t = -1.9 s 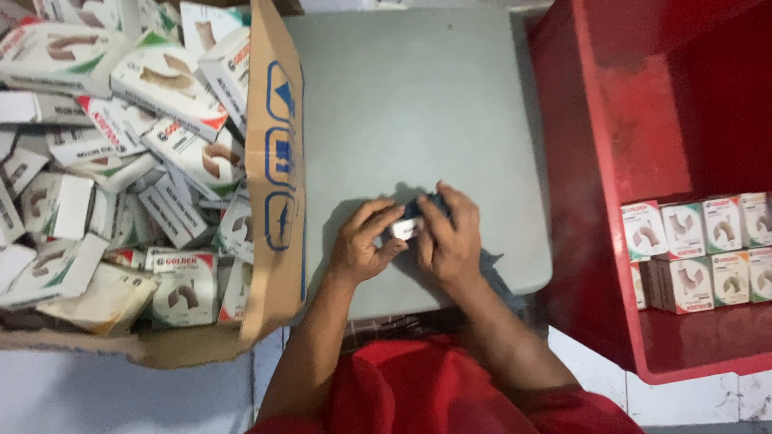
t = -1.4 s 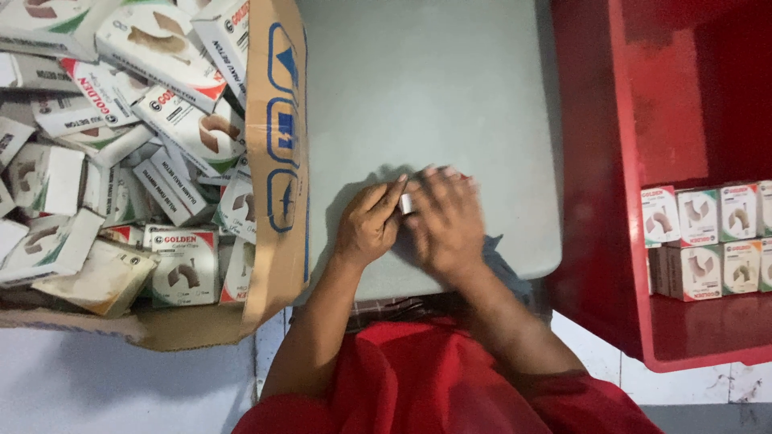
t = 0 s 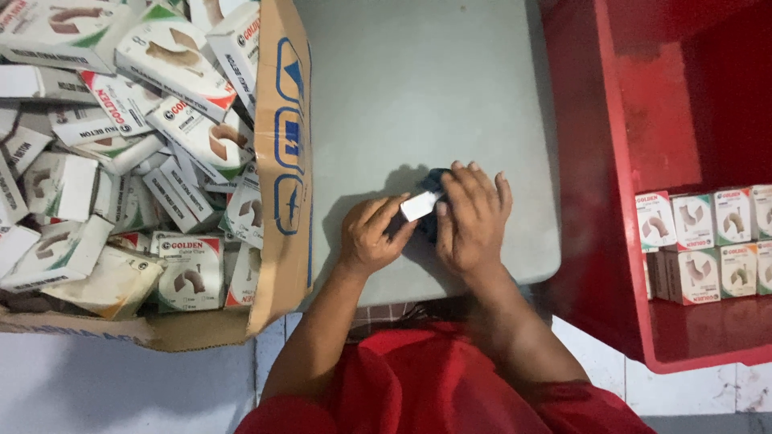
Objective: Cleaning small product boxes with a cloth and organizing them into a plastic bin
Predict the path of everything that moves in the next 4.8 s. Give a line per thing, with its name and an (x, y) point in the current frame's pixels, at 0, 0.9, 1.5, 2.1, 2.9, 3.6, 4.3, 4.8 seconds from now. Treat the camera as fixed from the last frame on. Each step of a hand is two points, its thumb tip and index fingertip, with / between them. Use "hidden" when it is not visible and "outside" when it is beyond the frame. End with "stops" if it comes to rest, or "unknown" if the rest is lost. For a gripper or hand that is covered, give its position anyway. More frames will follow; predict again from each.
small white Golden cable clips box: (423, 205) (406, 219) (431, 212) (430, 210) (415, 217) (422, 208) (422, 215) (420, 214)
dark blue cleaning cloth: (439, 199) (428, 222) (484, 209) (467, 200) (439, 211) (460, 197) (438, 216) (436, 212)
left hand: (415, 219)/(405, 194) (409, 224)/(397, 201) (415, 227)/(413, 204) (416, 224)/(413, 202) (408, 221)/(411, 206) (410, 218)/(402, 195) (419, 250)/(413, 189) (415, 244)/(409, 191)
right hand: (443, 206)/(443, 174) (418, 234)/(414, 196) (480, 199)/(495, 184) (442, 209)/(448, 189) (414, 209)/(425, 192) (445, 213)/(443, 193) (431, 231)/(432, 200) (435, 222)/(433, 194)

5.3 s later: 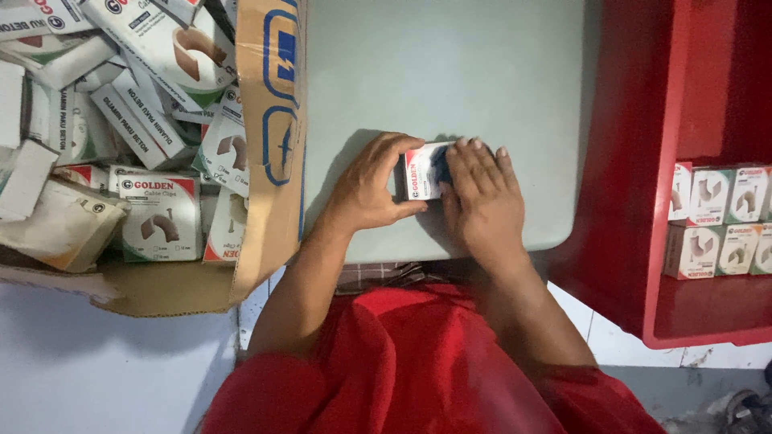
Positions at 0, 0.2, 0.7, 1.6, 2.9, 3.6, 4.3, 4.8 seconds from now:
dark blue cleaning cloth: (452, 172) (416, 177) (422, 174) (455, 164) (468, 162) (438, 205) (462, 212) (467, 164)
left hand: (423, 204)/(421, 141) (414, 198)/(422, 139) (414, 202)/(424, 139) (419, 203)/(426, 139) (423, 202)/(434, 160) (425, 204)/(429, 141) (421, 202)/(418, 132) (425, 208)/(431, 149)
right hand: (444, 182)/(449, 148) (409, 186)/(410, 149) (411, 185)/(409, 150) (441, 175)/(447, 142) (460, 172)/(474, 137) (445, 223)/(446, 192) (477, 228)/(474, 201) (457, 169)/(484, 138)

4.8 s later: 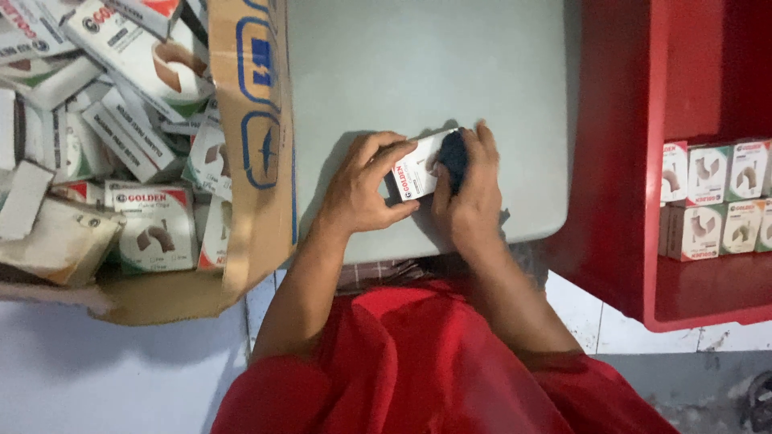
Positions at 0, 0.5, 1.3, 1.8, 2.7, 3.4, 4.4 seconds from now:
dark blue cleaning cloth: (454, 159) (463, 156) (460, 157) (453, 162) (427, 163) (447, 164) (454, 157)
left hand: (415, 205)/(416, 145) (411, 198)/(409, 134) (396, 197)/(384, 140) (401, 201)/(377, 147) (401, 202)/(389, 141) (395, 200)/(396, 141) (402, 185)/(398, 145)
right hand: (444, 165)/(468, 133) (438, 162)/(435, 132) (464, 161)/(459, 135) (462, 165)/(460, 136) (393, 201)/(398, 157) (408, 196)/(412, 160) (425, 178)/(426, 145)

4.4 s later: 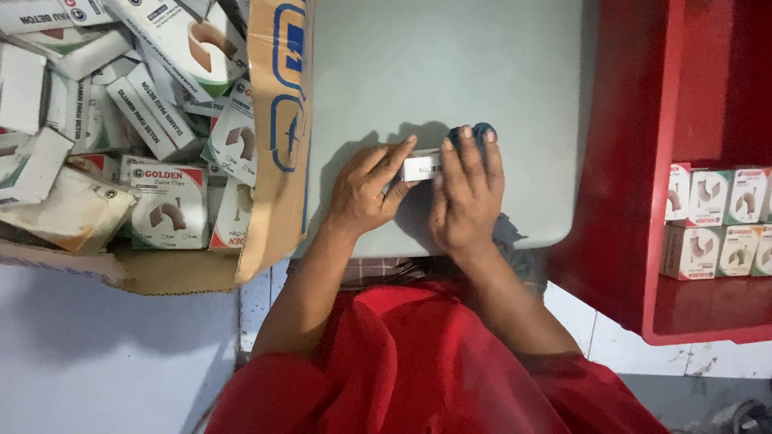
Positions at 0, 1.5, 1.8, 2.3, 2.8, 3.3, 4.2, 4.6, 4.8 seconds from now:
small white Golden cable clips box: (428, 166) (417, 165) (412, 171) (420, 167) (422, 167) (426, 158) (426, 136) (424, 142) (424, 131)
dark blue cleaning cloth: (470, 154) (442, 155) (442, 154) (454, 179) (450, 181) (463, 166) (452, 161) (461, 153) (447, 159)
left hand: (417, 180)/(417, 139) (408, 174)/(411, 146) (397, 169)/(393, 132) (415, 207)/(410, 124) (408, 207)/(416, 135) (413, 197)/(413, 142) (423, 194)/(413, 134) (416, 192)/(409, 130) (414, 197)/(404, 132)
right hand: (440, 173)/(443, 141) (437, 183)/(429, 160) (436, 174)/(437, 150) (429, 200)/(425, 180) (422, 216)/(420, 195) (428, 201)/(435, 191) (401, 223)/(404, 173) (401, 195)/(427, 133) (400, 226)/(404, 171)

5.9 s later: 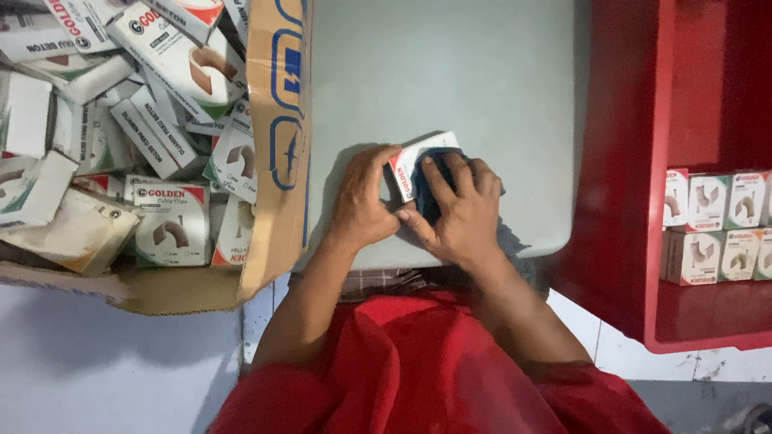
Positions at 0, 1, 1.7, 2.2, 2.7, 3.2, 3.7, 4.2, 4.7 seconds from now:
small white Golden cable clips box: (422, 163) (422, 158) (418, 175) (605, 198) outside outside (746, 256) (717, 257) (703, 260)
dark blue cleaning cloth: (449, 182) (431, 173) (464, 160) (506, 216) stops
left hand: (408, 205)/(399, 146) (404, 206)/(395, 144) (413, 217)/(369, 168) (556, 239)/(540, 143) outside (765, 251)/outside (708, 262)/(717, 219) (726, 269)/(720, 242) (715, 263)/(705, 244)
right hand: (402, 214)/(424, 160) (380, 230)/(386, 177) (461, 180)/(469, 139) (586, 242)/(682, 170) (765, 246)/outside (769, 280)/outside outside (720, 272)/(718, 273) (713, 273)/(709, 277)

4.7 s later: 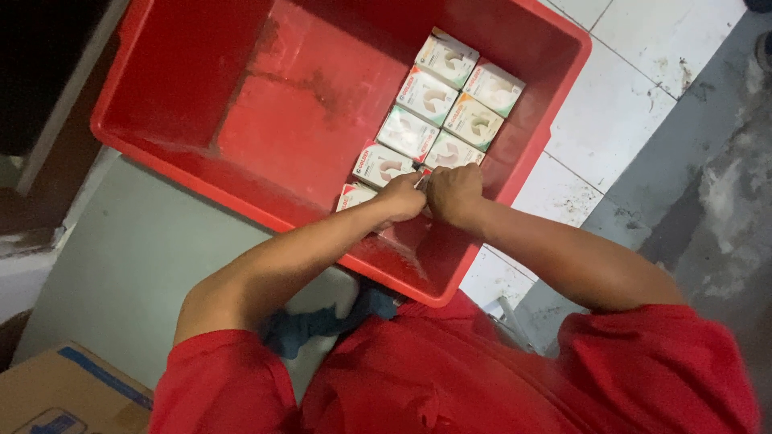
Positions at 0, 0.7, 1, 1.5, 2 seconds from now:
left hand: (420, 198)/(419, 174) (416, 219)/(421, 185) (416, 215)/(428, 195) (415, 214)/(425, 180) (420, 218)/(422, 186)
right hand: (441, 188)/(448, 185) (448, 175)/(453, 180) (452, 183)/(459, 196) (453, 180)/(458, 189) (456, 188)/(460, 193)

